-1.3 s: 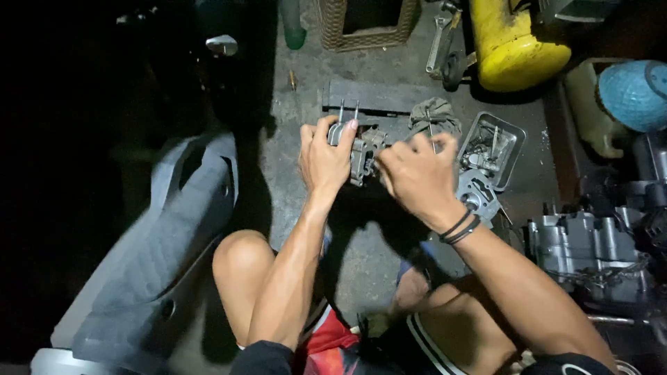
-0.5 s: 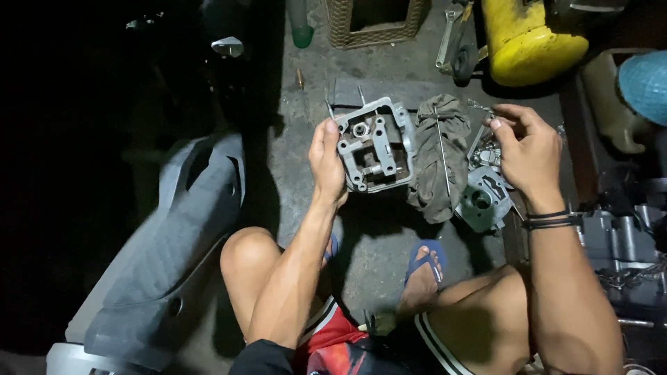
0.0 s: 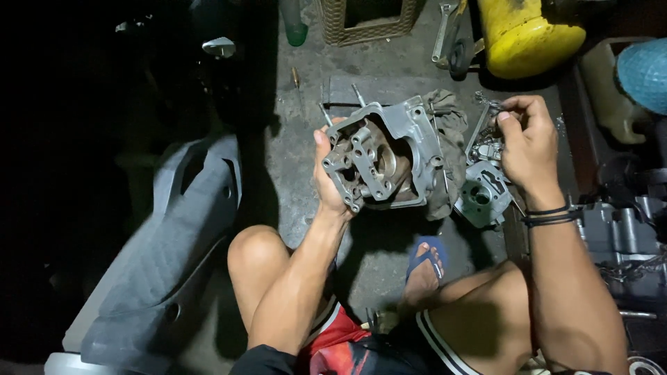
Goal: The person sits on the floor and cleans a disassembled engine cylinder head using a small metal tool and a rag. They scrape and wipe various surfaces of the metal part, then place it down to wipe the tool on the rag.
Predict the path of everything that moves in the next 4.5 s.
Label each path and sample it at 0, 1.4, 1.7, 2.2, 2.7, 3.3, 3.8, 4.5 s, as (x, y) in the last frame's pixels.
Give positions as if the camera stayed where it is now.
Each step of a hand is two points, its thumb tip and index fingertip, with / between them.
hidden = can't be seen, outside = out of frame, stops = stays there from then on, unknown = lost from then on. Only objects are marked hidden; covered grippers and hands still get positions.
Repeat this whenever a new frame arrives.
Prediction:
metal cylinder head with studs: (381, 155) (384, 147) (384, 151) (381, 153) (358, 147) (346, 139) stops
small metal wire brush tool: (493, 105) (430, 106) (420, 110) (424, 110) (430, 123) (376, 170) (371, 171) (386, 177)
left hand: (317, 136)/(344, 122) (343, 148)/(340, 122) (360, 145)/(353, 130) (335, 144)/(341, 138) (354, 143)/(328, 135) (346, 141)/(321, 133) (354, 149)/(324, 137) (351, 152)/(323, 143)
right hand: (507, 118)/(506, 109) (432, 117)/(431, 107) (425, 121)/(422, 113) (432, 120)/(427, 113) (433, 136)/(433, 120) (381, 169)/(389, 169) (378, 175)/(385, 177) (384, 175)/(388, 173)

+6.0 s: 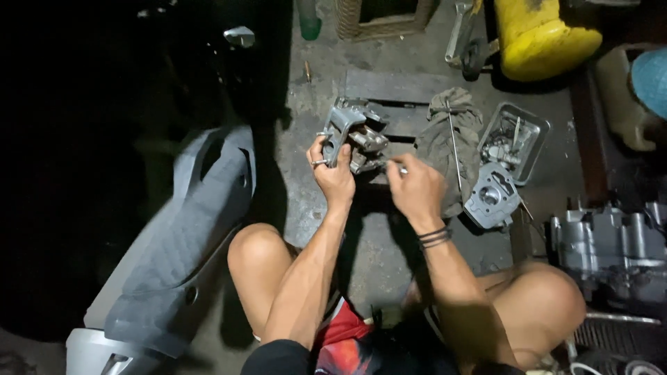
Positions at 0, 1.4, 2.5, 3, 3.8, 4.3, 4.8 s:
small metal wire brush tool: (394, 166) (391, 164) (385, 167) (391, 168) (400, 163) (406, 165) (468, 100)
left hand: (352, 146)/(328, 137) (351, 143)/(327, 134) (352, 143)/(329, 135) (352, 145)/(329, 136) (351, 141)/(328, 133) (352, 140)/(329, 132) (319, 130)/(335, 135)
right hand: (394, 163)/(394, 162) (385, 162)/(390, 159) (379, 167)/(383, 164) (390, 169)/(394, 166) (394, 162)/(397, 161) (404, 161)/(407, 158) (474, 116)/(479, 95)

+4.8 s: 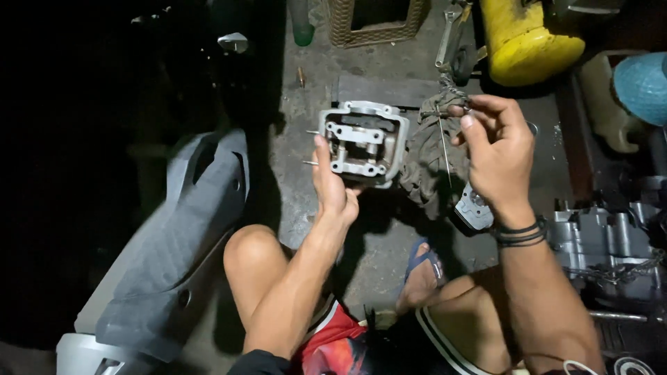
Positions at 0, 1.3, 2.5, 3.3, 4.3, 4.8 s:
metal cylinder head with studs: (362, 145) (398, 169) (389, 173) (389, 169) (389, 174) (400, 177)
small metal wire brush tool: (461, 102) (452, 123) (448, 131) (447, 138) (432, 142) (456, 146)
left hand: (316, 132)/(331, 137) (343, 162)/(364, 155) (340, 153)/(376, 158) (341, 158)/(370, 157) (333, 166)/(353, 156) (359, 166)/(366, 159)
right hand: (467, 118)/(472, 98) (456, 139)/(461, 120) (456, 144)/(456, 128) (455, 148)/(453, 131) (445, 155)/(444, 136) (460, 151)/(460, 139)

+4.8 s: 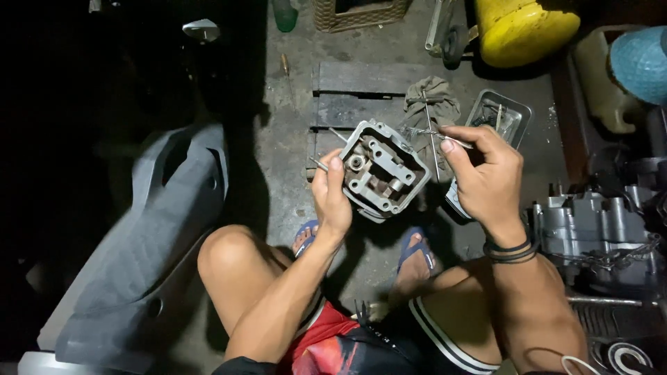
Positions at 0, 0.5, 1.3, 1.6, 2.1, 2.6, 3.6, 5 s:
metal cylinder head with studs: (381, 171) (380, 164) (364, 166) stops
small metal wire brush tool: (438, 136) (438, 137) (393, 145) (380, 140) (382, 137) (379, 137) (372, 135) (373, 135)
left hand: (337, 160)/(345, 152) (350, 155)/(349, 159) (359, 144)/(343, 141) (356, 140)/(342, 140) (356, 139)/(342, 140) (354, 139)/(341, 137) stops
right hand: (442, 142)/(442, 130) (445, 144)/(450, 130) (412, 151)/(404, 144) (393, 145)/(389, 140) (394, 132)/(394, 128) (385, 139)/(386, 131) stops

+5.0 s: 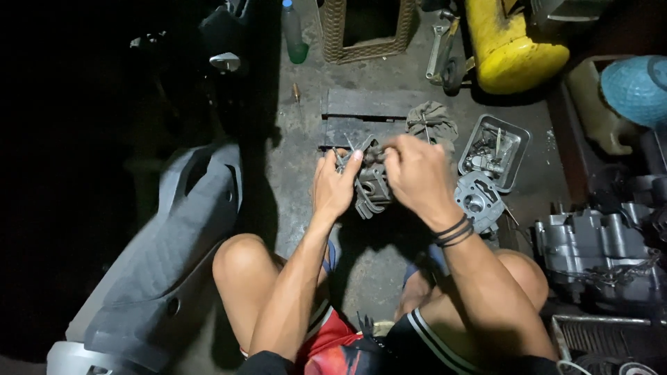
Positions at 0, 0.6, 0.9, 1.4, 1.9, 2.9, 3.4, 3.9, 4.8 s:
right hand: (389, 152)/(390, 151) (387, 149)/(387, 146) (388, 148)/(389, 145) (387, 151)/(392, 148) (389, 155)/(394, 147) (386, 165)/(392, 161) (387, 158)/(402, 158) (394, 157)/(407, 154) (389, 163)/(397, 158)

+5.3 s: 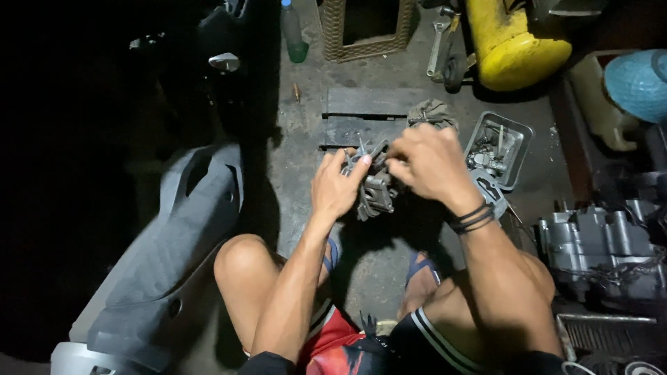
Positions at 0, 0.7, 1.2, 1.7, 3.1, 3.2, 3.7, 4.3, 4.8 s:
small metal wire brush tool: (387, 155) (384, 159) (384, 158) (389, 161) (394, 168) (393, 167) (401, 162) (395, 150) (411, 136)
left hand: (367, 160)/(356, 157) (366, 159)/(356, 157) (368, 162)/(357, 157) (371, 166)/(359, 157) (376, 173)/(363, 160) (377, 173)/(364, 161) (370, 167)/(359, 157) (373, 169)/(360, 159) (367, 164)/(356, 157)
right hand: (389, 163)/(398, 158) (387, 168)/(393, 162) (391, 162)/(398, 159) (399, 166)/(402, 167) (406, 174)/(409, 170) (399, 169)/(411, 173) (409, 169)/(411, 159) (392, 154)/(407, 160) (424, 129)/(428, 126)

